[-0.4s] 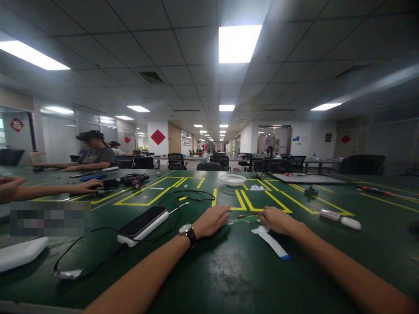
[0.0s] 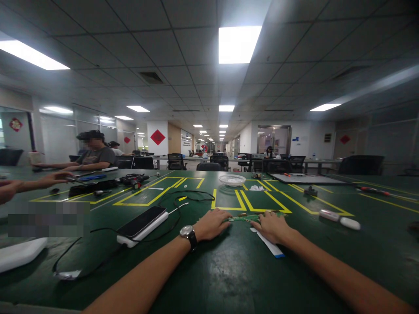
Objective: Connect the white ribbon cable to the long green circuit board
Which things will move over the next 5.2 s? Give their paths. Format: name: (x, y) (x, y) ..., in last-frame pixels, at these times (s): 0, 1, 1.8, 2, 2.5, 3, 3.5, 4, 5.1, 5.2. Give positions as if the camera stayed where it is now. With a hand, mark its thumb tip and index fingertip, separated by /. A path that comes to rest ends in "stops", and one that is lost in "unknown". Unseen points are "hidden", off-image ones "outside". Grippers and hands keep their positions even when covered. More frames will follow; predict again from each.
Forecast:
long green circuit board: (240, 218) (225, 239) (236, 255) (236, 255) (236, 256) (236, 256) (236, 256) (232, 255) (238, 222) (239, 219)
white ribbon cable: (270, 244) (270, 244) (275, 247) (274, 245) (275, 252) (270, 251) (270, 249) (271, 247) (276, 245) (276, 245)
left hand: (231, 224)/(234, 220) (230, 220)/(233, 215) (236, 236)/(240, 227) (236, 236)/(240, 227) (236, 237)/(239, 228) (236, 237)/(239, 227) (236, 236)/(240, 228) (235, 236)/(241, 229) (233, 226)/(237, 221) (233, 227)/(237, 222)
right hand: (250, 221)/(260, 221) (247, 228)/(244, 229) (254, 232)/(251, 230) (255, 225)/(254, 220) (251, 232)/(248, 228) (248, 231)/(243, 223) (247, 231)/(244, 222) (247, 230)/(245, 228) (253, 216)/(252, 221) (255, 216)/(256, 219)

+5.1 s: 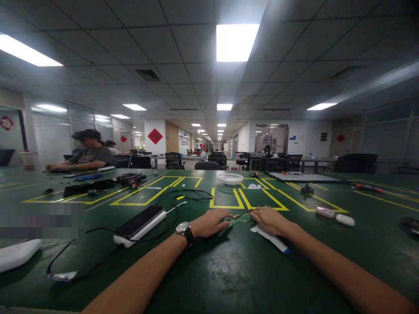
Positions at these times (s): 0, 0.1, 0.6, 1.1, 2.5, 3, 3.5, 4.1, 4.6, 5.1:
long green circuit board: (236, 220) (237, 217) (238, 215) (239, 215) (238, 215) (238, 218) (250, 252) stops
white ribbon cable: (270, 238) (270, 238) (270, 238) (270, 238) (270, 238) (270, 238) (270, 238) (277, 245) (278, 244) (276, 239)
left hand: (231, 224)/(235, 219) (231, 225)/(234, 220) (230, 229)/(233, 223) (230, 230)/(233, 224) (230, 227)/(233, 222) (227, 217)/(229, 213) (229, 224)/(232, 218) (236, 236)/(243, 229) stops
right hand: (250, 214)/(249, 219) (253, 214)/(254, 217) (248, 221)/(252, 212) (250, 221)/(252, 212) (251, 218)/(249, 217) (249, 220)/(245, 218) (243, 227)/(243, 230) (252, 230)/(250, 225) (255, 229)/(251, 226) (254, 226)/(252, 224)

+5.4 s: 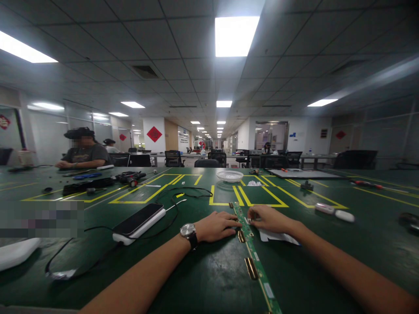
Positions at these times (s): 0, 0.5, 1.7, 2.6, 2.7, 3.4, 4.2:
long green circuit board: (252, 249) (251, 249) (231, 227) (239, 216) (239, 217) (240, 217) (230, 233)
left hand: (236, 233)/(245, 227) (236, 232)/(245, 227) (231, 218)/(236, 214) (233, 230)/(239, 222) (233, 230)/(239, 222) (233, 229)/(239, 222) (231, 218)/(234, 213)
right hand: (251, 222)/(250, 221) (251, 222)/(251, 223) (260, 215)/(250, 215) (252, 221)/(250, 212) (252, 223)/(250, 212) (262, 237)/(251, 210) (248, 222)/(245, 217)

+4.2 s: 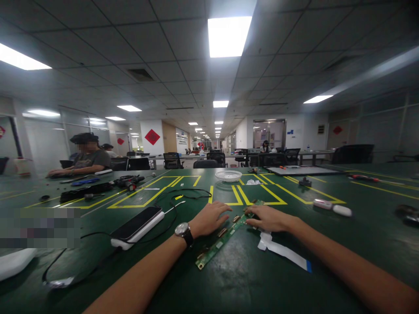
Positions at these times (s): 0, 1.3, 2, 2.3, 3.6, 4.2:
long green circuit board: (229, 233) (270, 247) (261, 251) (262, 251) (261, 252) (257, 252)
white ribbon cable: (282, 250) (291, 251) (277, 237) (274, 236) (265, 233) (265, 232)
left hand: (229, 218)/(233, 213) (244, 235)/(252, 228) (241, 237)/(246, 232) stops
right hand: (246, 221)/(244, 216) (264, 229)/(264, 222) (255, 224)/(252, 222) (251, 223)/(250, 223) (249, 221)/(245, 222) (249, 222)/(244, 217)

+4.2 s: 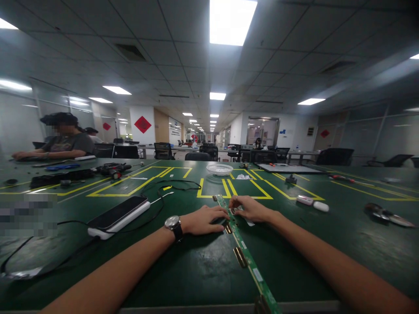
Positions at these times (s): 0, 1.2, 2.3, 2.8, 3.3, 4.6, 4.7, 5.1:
long green circuit board: (240, 242) (242, 245) (241, 244) (231, 241) (217, 218) stops
white ribbon cable: (250, 223) (254, 223) (254, 220) (264, 226) stops
left hand: (226, 230)/(232, 221) (225, 225)/(231, 221) (224, 219)/(230, 218) (220, 205)/(224, 208) (216, 203)/(219, 206) (218, 212)/(221, 211) (218, 213)/(221, 211) (219, 217)/(222, 213)
right hand: (236, 213)/(231, 209) (238, 214)/(234, 210) (236, 210)/(230, 208) (240, 209)/(227, 210) (245, 204)/(240, 204) (236, 211)/(236, 200) stops

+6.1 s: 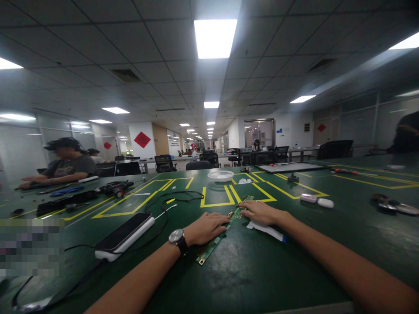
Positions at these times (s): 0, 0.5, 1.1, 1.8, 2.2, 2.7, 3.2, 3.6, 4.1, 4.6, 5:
long green circuit board: (226, 229) (223, 230) (240, 246) (243, 246) (244, 249) (245, 251) (244, 250) (245, 251) (243, 252) (242, 248) (229, 246)
white ribbon cable: (267, 229) (267, 229) (267, 229) (266, 229) (265, 231) (262, 233) (260, 231) (251, 231) (253, 229) (253, 228) (261, 227)
left hand: (227, 229)/(234, 224) (224, 224)/(230, 219) (223, 223)/(227, 218) (227, 230)/(232, 224) (228, 233)/(234, 226) (228, 233)/(234, 227) (228, 233)/(235, 227) (228, 233)/(235, 226) (226, 232)/(235, 226) (225, 220)/(231, 209) (223, 219)/(228, 211)
right hand: (240, 212)/(237, 207) (237, 214)/(234, 211) (229, 231)/(224, 224) (250, 220)/(247, 215) (246, 221)/(241, 219) (243, 223)/(239, 220) (240, 220)/(237, 220) (237, 219)/(235, 219) (238, 219)/(236, 219) (238, 216)/(228, 216) (242, 214)/(231, 215)

